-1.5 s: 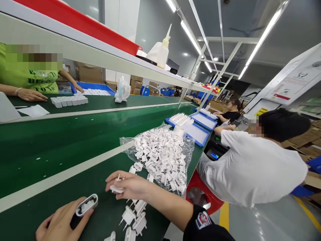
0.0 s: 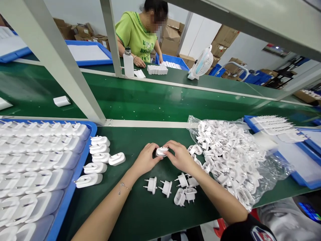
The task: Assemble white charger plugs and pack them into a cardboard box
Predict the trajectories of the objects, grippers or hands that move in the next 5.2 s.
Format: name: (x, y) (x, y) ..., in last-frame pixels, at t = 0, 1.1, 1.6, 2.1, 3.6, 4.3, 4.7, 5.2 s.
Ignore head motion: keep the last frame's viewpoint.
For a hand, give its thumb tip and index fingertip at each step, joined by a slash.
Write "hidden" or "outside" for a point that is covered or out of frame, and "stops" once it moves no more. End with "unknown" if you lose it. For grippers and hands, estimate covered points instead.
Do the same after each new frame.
white charger body: (160, 153) (162, 152) (162, 147) (166, 152) (114, 158) stops
white two-pin plug cap: (162, 151) (161, 150) (163, 145) (167, 149) (113, 155) stops
white charger body: (62, 101) (62, 101) (62, 101) (62, 101) (148, 133) (164, 150) stops
right hand: (166, 151)/(162, 150) (165, 150)/(164, 151) (164, 148)/(163, 146) (166, 153)/(165, 149) (147, 137)/(144, 130) (201, 153)/(194, 144) (200, 145)/(195, 137) (189, 143)/(185, 137)

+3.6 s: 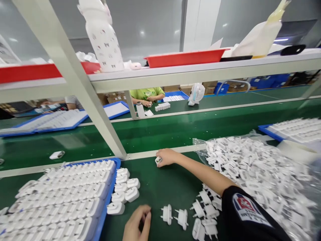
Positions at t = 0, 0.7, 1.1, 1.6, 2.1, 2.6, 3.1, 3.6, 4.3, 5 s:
white charger body: (159, 160) (172, 174) (173, 174) (174, 174) (174, 174) (174, 174) (174, 175) (174, 175) (174, 174) (152, 167)
white two-pin plug cap: hidden (202, 172) (202, 172) (195, 170) (187, 175) (180, 167) (176, 172) (175, 173) (174, 172) (153, 171)
white charger body: (57, 155) (57, 155) (57, 155) (57, 155) (57, 155) (57, 155) (57, 155) (57, 155) (57, 155) (177, 148)
left hand: (151, 212)/(152, 212) (175, 180)/(174, 165) (175, 180)/(176, 165) (176, 179)/(177, 168) (176, 179)/(177, 169) (178, 180)/(177, 173) (179, 180)/(176, 176) (179, 180)/(176, 177) (174, 176)/(175, 174) (153, 169)/(149, 155)
right hand: (160, 164)/(157, 158) (216, 177)/(207, 167) (209, 166)/(204, 159) (199, 166)/(195, 161) (187, 176)/(189, 175) (179, 174)/(177, 166) (176, 172)/(176, 172) (176, 173)/(176, 174) (177, 174)/(174, 172) (181, 152)/(177, 145)

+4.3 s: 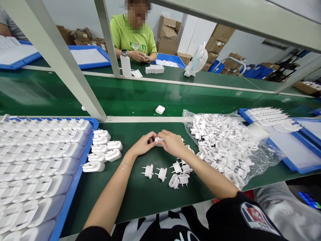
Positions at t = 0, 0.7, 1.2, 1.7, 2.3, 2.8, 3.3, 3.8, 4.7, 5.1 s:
white charger body: (159, 141) (135, 133) (127, 133) stops
white two-pin plug cap: (159, 139) (136, 136) (119, 134) stops
white charger body: (160, 110) (165, 117) (159, 142) (160, 142) (160, 142) (156, 140) (157, 142) (160, 142) stops
white two-pin plug cap: hidden (179, 141) (179, 140) (179, 140) (164, 137) (166, 133) (158, 132) (167, 135) (160, 140) (160, 140)
left hand: (159, 143)/(159, 140) (136, 135)/(132, 120) (159, 146)/(162, 135) (159, 146)/(160, 140) (159, 146)/(160, 142) (157, 141)/(155, 132) (158, 138)/(155, 133) (162, 143)/(159, 138) (159, 146)/(156, 143) (158, 142)/(158, 141)
right hand: (161, 140)/(159, 139) (167, 122)/(164, 114) (170, 140)/(164, 127) (180, 144)/(178, 138) (171, 141)/(173, 133) (169, 139)/(165, 129) (160, 137)/(158, 132) (168, 134)/(167, 134) (162, 141)/(161, 141) (160, 142)/(160, 141)

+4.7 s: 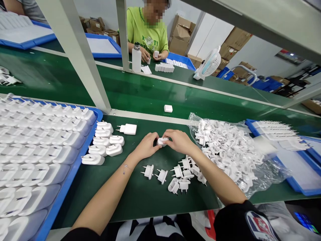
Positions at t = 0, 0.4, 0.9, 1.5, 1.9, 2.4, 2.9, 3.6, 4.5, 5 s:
white charger body: (162, 143) (162, 142) (140, 138) (133, 141) stops
white two-pin plug cap: (163, 140) (163, 140) (139, 132) (132, 133) stops
white charger body: (168, 108) (168, 108) (180, 110) (178, 138) (175, 139) (172, 138) (170, 140) (171, 138) (142, 134) (142, 134)
white two-pin plug cap: hidden hidden hidden (191, 153) (187, 148) (178, 136) (172, 137) (172, 136) (142, 131) (142, 131)
white charger body: (6, 72) (6, 72) (6, 72) (6, 72) (6, 72) (6, 72) (6, 72) (6, 72) (170, 132) (171, 140)
left hand: (162, 146)/(159, 143) (162, 142)/(162, 140) (144, 145)/(144, 128) (172, 143)/(172, 140) (170, 144)/(171, 139) (171, 143)/(171, 140) (171, 143)/(171, 140) (167, 138)/(168, 134) (166, 140)/(166, 133) (167, 145)/(168, 138)
right hand: (165, 141)/(165, 141) (164, 142)/(164, 141) (183, 114)/(179, 107) (193, 150)/(193, 147) (184, 153)/(185, 149) (179, 138)/(181, 137) (175, 139)/(171, 138) (172, 139)/(170, 139) (175, 140)/(168, 129) (189, 161)/(179, 156)

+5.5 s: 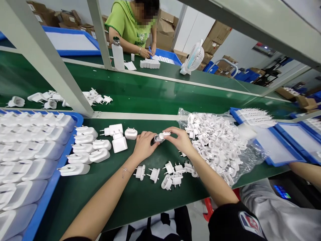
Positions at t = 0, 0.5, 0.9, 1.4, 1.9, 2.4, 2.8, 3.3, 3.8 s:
white charger body: (159, 139) (164, 141) (163, 142) (164, 142) (146, 145) (127, 149) stops
white two-pin plug cap: (165, 135) (169, 134) (166, 139) (165, 140) (147, 143) (126, 146) stops
bunch of white plug caps: (90, 98) (90, 98) (90, 98) (90, 98) (90, 98) (90, 98) (90, 98) (123, 97) (125, 96)
left hand: (159, 142)/(158, 137) (161, 146)/(164, 136) (164, 145)/(163, 139) (164, 145)/(164, 140) (166, 151)/(171, 151) (154, 145)/(155, 149) (155, 139)/(155, 130) (153, 138)/(155, 134) (155, 139)/(157, 137)
right hand: (165, 136)/(164, 132) (169, 134)/(170, 133) (166, 140)/(164, 139) (165, 142)/(165, 141) (162, 145)/(157, 141) (140, 143)/(129, 134) (143, 105)/(148, 94) (150, 112)/(148, 112) (133, 99)/(135, 90)

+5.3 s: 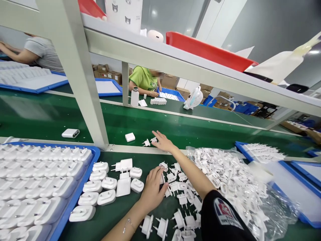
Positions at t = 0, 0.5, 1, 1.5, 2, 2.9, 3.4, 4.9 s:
white charger body: (130, 137) (130, 137) (130, 137) (130, 137) (158, 147) (169, 162) (167, 162) (141, 172)
white two-pin plug cap: hidden hidden hidden hidden hidden (170, 151) (164, 157) (137, 162)
white charger body: (70, 133) (70, 133) (70, 133) (70, 133) (70, 133) (70, 133) (70, 133) (155, 143)
left hand: (166, 183)/(167, 170) (167, 183)/(168, 171) (167, 182)/(167, 172) (164, 179)/(161, 165) (162, 180)/(163, 165) (162, 164)/(164, 156) (163, 164)/(163, 156) (187, 180)/(193, 175)
right hand: (153, 144)/(154, 133) (177, 146)/(175, 148) (168, 151)/(168, 147) (170, 161)/(167, 159) (157, 150)/(157, 146) (172, 152)/(171, 150) (168, 158)/(167, 157) (156, 145)/(152, 138)

